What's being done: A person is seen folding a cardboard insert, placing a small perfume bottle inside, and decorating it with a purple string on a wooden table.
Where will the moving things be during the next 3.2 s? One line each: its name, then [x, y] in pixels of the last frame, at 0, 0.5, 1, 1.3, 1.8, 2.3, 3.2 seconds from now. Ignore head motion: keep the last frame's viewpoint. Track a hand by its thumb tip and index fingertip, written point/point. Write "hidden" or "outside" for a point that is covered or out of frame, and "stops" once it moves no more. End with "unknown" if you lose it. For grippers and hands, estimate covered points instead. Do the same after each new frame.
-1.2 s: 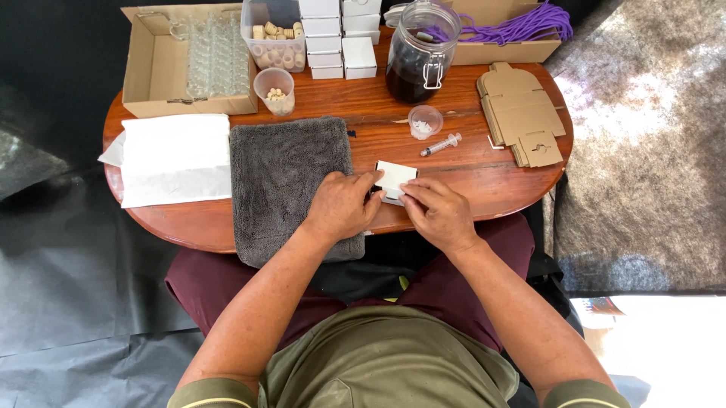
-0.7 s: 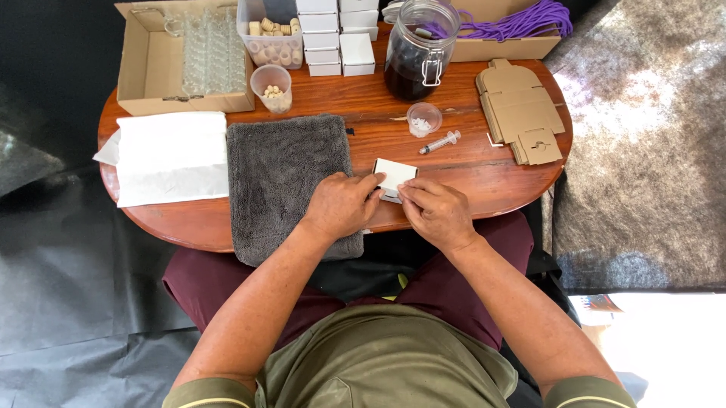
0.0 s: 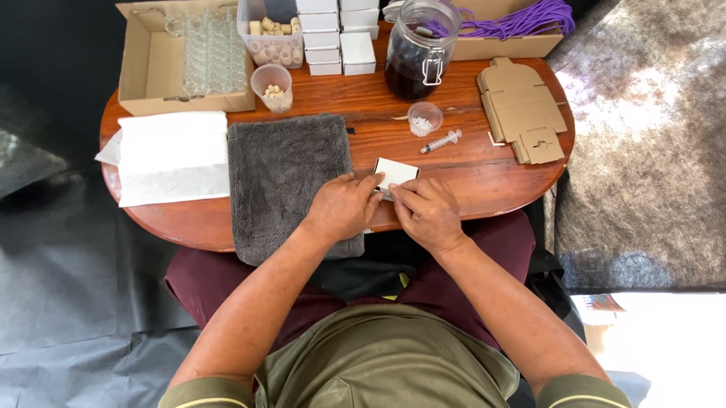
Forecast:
small white cardboard box: [395, 178] [393, 178] [395, 177] [393, 177] [394, 176] [391, 176] [359, 56]
left hand: [380, 197]/[380, 177] [380, 195]/[373, 171] [379, 188]/[368, 191] [381, 187]/[370, 190] [381, 188]/[367, 182] [383, 208]/[388, 174] [379, 77]/[357, 53]
right hand: [396, 195]/[395, 194] [399, 200]/[393, 194] [408, 190]/[415, 173] [409, 188]/[416, 166] [410, 191]/[406, 176] [409, 190]/[403, 179] [411, 185]/[412, 174]

